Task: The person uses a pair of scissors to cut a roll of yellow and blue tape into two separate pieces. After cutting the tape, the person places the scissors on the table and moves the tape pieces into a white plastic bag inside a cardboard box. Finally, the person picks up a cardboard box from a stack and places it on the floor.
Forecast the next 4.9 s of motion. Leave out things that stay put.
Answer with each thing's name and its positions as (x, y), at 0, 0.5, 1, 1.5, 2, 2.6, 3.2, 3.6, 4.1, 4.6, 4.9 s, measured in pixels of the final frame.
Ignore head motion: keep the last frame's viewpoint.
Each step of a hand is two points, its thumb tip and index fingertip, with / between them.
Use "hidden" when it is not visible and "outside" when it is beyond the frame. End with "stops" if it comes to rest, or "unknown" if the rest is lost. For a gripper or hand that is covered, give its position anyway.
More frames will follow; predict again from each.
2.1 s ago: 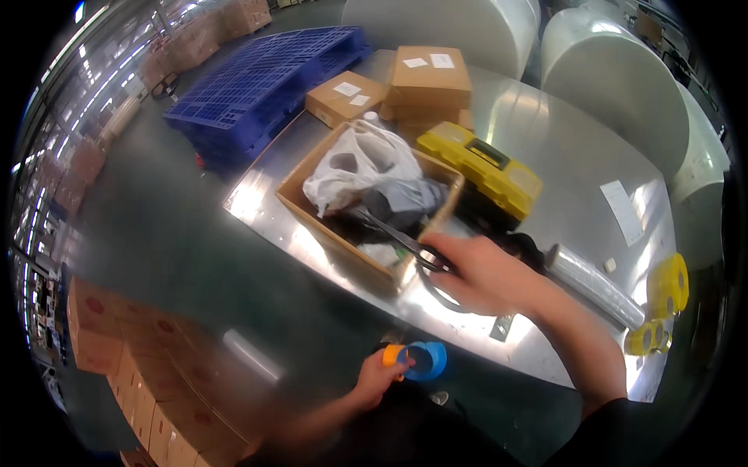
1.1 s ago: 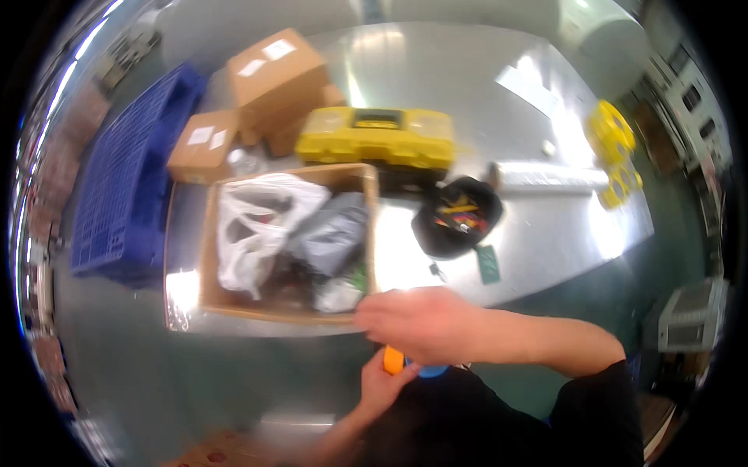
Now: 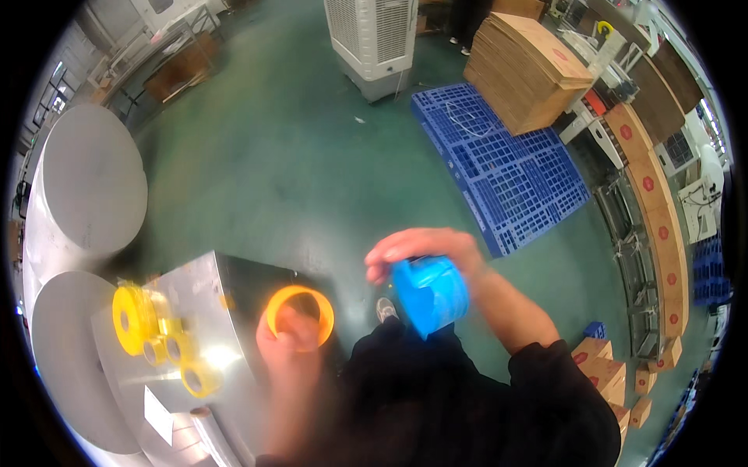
yellow-orange plastic ring: (299, 316) (263, 42) outside outside outside (249, 17) (277, 77) (321, 141) (435, 260) outside outside
light blue tape dispenser: (429, 294) (371, 84) (289, 63) (301, 41) outside hidden hidden hidden hidden hidden hidden
left hand: (292, 316)/(299, 303) (238, 49)/(264, 41) outside outside (248, 8)/(253, 11) (251, 16)/(249, 18) (265, 73)/(272, 80) (302, 145)/(316, 147) (413, 270)/(431, 264) outside outside
right hand: (432, 286)/(401, 251) (359, 74)/(354, 72) (285, 59)/(284, 60) (304, 38)/(305, 39) outside (264, 60)/(263, 64) (275, 85)/(272, 87) (260, 208)/(262, 210) (351, 311)/(355, 315) outside/(335, 466) outside

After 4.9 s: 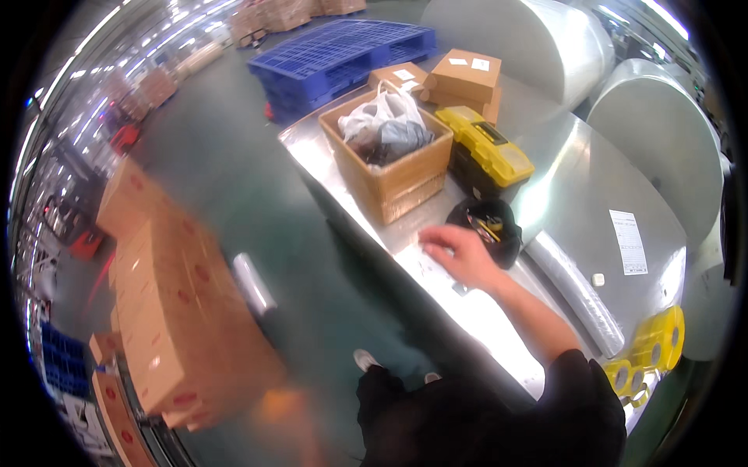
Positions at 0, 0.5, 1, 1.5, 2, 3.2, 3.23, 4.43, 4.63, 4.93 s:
yellow-orange plastic ring: (280, 404) (269, 169) (376, 117) (327, 76) (330, 74) (301, 78) (298, 80) (312, 94) (311, 83) (325, 64)
white plastic bag: (376, 117) (376, 117) (386, 129) (371, 104) (365, 113) (355, 127) (354, 128) (359, 138) (371, 131) (391, 108)
dark blue tape dispenser: hidden hidden hidden hidden hidden (385, 125) (385, 125) (377, 127) (387, 114) (367, 112)
left hand: (287, 391)/(276, 386) (292, 179)/(279, 163) (369, 137)/(374, 120) (327, 80)/(328, 71) (326, 73)/(330, 70) (303, 83)/(306, 87) (303, 85)/(303, 88) (310, 95)/(312, 88) (307, 82)/(309, 79) (313, 55)/(321, 66)
right hand: (432, 248)/(427, 233) (409, 171)/(406, 165) (390, 130)/(388, 115) (405, 128)/(407, 121) (365, 121)/(364, 120) (356, 120)/(357, 119) (353, 120)/(355, 120) (378, 116)/(382, 116) (375, 97)/(385, 103) (366, 105)/(375, 89)

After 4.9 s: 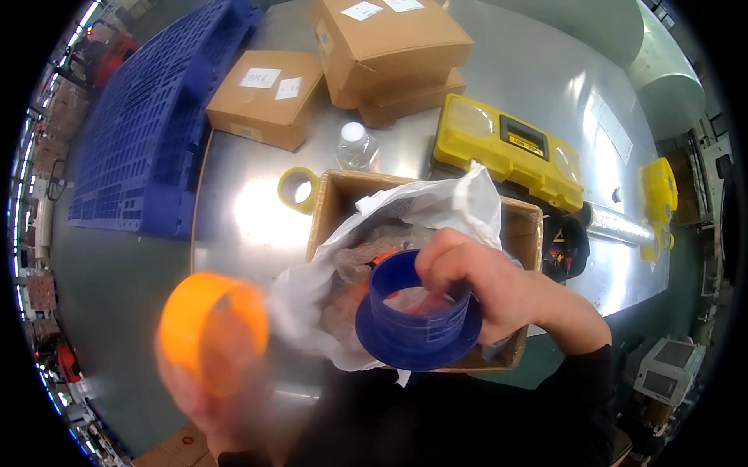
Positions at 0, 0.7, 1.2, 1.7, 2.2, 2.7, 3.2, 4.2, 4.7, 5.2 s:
yellow-orange plastic ring: (214, 330) (312, 407) (291, 429) (321, 453) (464, 436) hidden hidden (436, 298) (466, 272) (475, 343)
white plastic bag: (386, 257) (386, 257) (386, 257) (386, 257) (386, 257) (383, 279) (379, 289) (333, 311) (325, 312) (364, 304)
dark blue tape dispenser: (417, 309) (390, 372) (335, 402) (331, 423) (480, 403) hidden hidden (442, 283) (484, 269) (488, 342)
bright orange tape dispenser: (367, 288) (367, 288) (367, 288) (367, 288) (367, 288) (367, 288) (367, 288) (343, 284) (361, 227) (400, 318)
left hand: (170, 363)/(212, 340) (324, 459)/(274, 314) (353, 457)/(257, 389) (354, 458)/(285, 430) (353, 460)/(300, 414) (373, 399)/(385, 354) (317, 362)/(352, 332) (268, 406)/(253, 415) (273, 406)/(252, 415) (256, 425)/(244, 420)
right hand: (434, 326)/(437, 288) (372, 374)/(365, 319) outside/(274, 349) outside/(295, 378) (565, 455)/(515, 376) (424, 321)/(393, 290) (454, 372)/(435, 370) (413, 301)/(393, 289) (475, 222)/(419, 240) (467, 358)/(467, 334)

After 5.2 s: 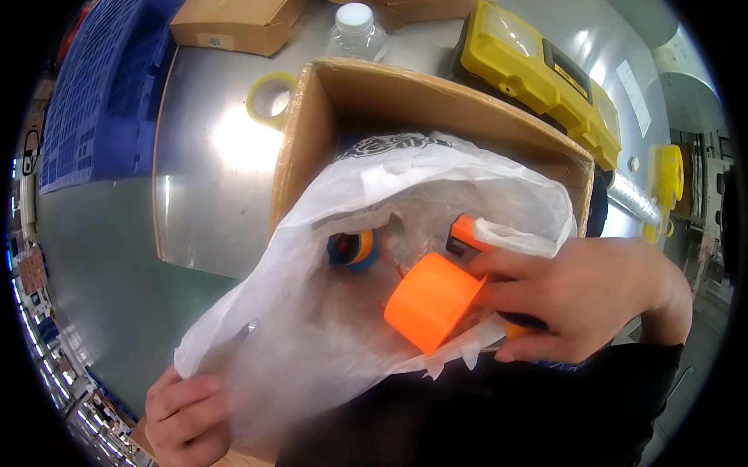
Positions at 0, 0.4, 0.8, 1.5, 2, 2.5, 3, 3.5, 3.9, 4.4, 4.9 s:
white plastic bag: (380, 274) (386, 268) (367, 270) (425, 216) (373, 195) hidden hidden hidden hidden hidden hidden
dark blue tape dispenser: (522, 319) (527, 304) hidden hidden hidden hidden hidden hidden hidden hidden hidden
bright orange tape dispenser: (435, 298) (407, 272) (409, 257) hidden hidden hidden hidden hidden hidden hidden hidden
left hand: (231, 418)/(215, 422) (259, 448)/outside outside (358, 300)/(403, 266) (390, 206)/(390, 147) (349, 399)/(345, 397) (452, 412)/(457, 406) (479, 452)/(482, 444) (487, 447)/(493, 442) outside outside
right hand: (510, 350)/(505, 311) (538, 371)/(486, 315) (455, 308)/(431, 277) (532, 220)/(480, 161) (422, 140)/(406, 121) (346, 449)/(304, 446) (442, 458)/(439, 457) (474, 457)/(475, 453) (441, 466)/(442, 462) outside (330, 455)/(332, 452)

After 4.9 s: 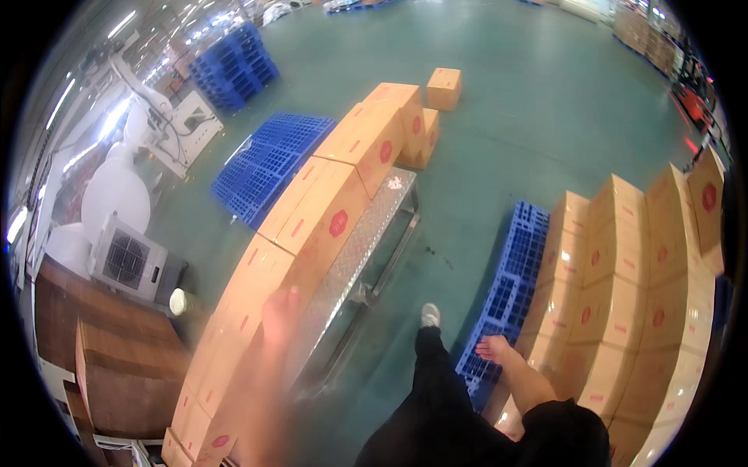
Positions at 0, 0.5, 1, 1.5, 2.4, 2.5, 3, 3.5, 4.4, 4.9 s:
cardboard carton with red logo: (363, 145) (363, 145) (368, 121) (470, 65) (456, 355) (452, 367) (465, 377) (463, 396) hidden hidden
cardboard carton with red logo: (314, 212) (314, 212) (334, 195) (385, 107) (503, 237) (505, 256) (502, 278) (503, 294) hidden hidden
cardboard carton with red logo: (399, 110) (399, 110) (399, 110) (399, 110) (399, 110) (399, 110) (399, 110) (399, 110) (399, 110) (413, 82)
left hand: (287, 297)/(287, 301) (292, 180)/(283, 186) (332, 133)/(328, 143) (404, 50)/(402, 58) (522, 315)/(520, 311) (518, 330)/(517, 326) (479, 259)/(497, 248) (486, 281)/(490, 253) (339, 151)/(336, 151) (394, 85)/(386, 91)
right hand: (477, 340)/(475, 342) (394, 196)/(394, 213) (389, 149)/(377, 154) (461, 118)/(456, 118) (445, 302)/(456, 305) (445, 315)/(454, 318) (431, 374)/(424, 369) (442, 395)/(439, 390) (459, 109)/(461, 113) (434, 83)/(436, 94)

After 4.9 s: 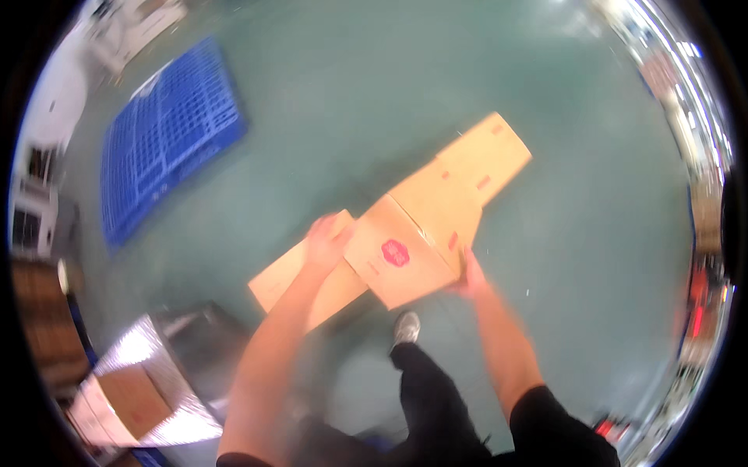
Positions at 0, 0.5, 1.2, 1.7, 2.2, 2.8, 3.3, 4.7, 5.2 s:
cardboard carton with red logo: (411, 239) (380, 383) outside outside hidden hidden hidden outside hidden
cardboard carton with red logo: (306, 280) (306, 280) (306, 280) (306, 280) (306, 280) (333, 321) (374, 310) outside outside
cardboard carton with red logo: (489, 154) (489, 154) (489, 154) (489, 154) (489, 154) (496, 181) (431, 233) (287, 465) outside
left hand: (349, 233)/(330, 222) (386, 451)/(341, 448) outside outside (409, 451)/(398, 454) (389, 276)/(370, 258) (378, 332)/(369, 342) outside outside
right hand: (463, 249)/(451, 257) (486, 370)/(459, 364) outside outside (462, 307)/(460, 293) (465, 219)/(463, 203) (468, 195)/(474, 192) outside outside

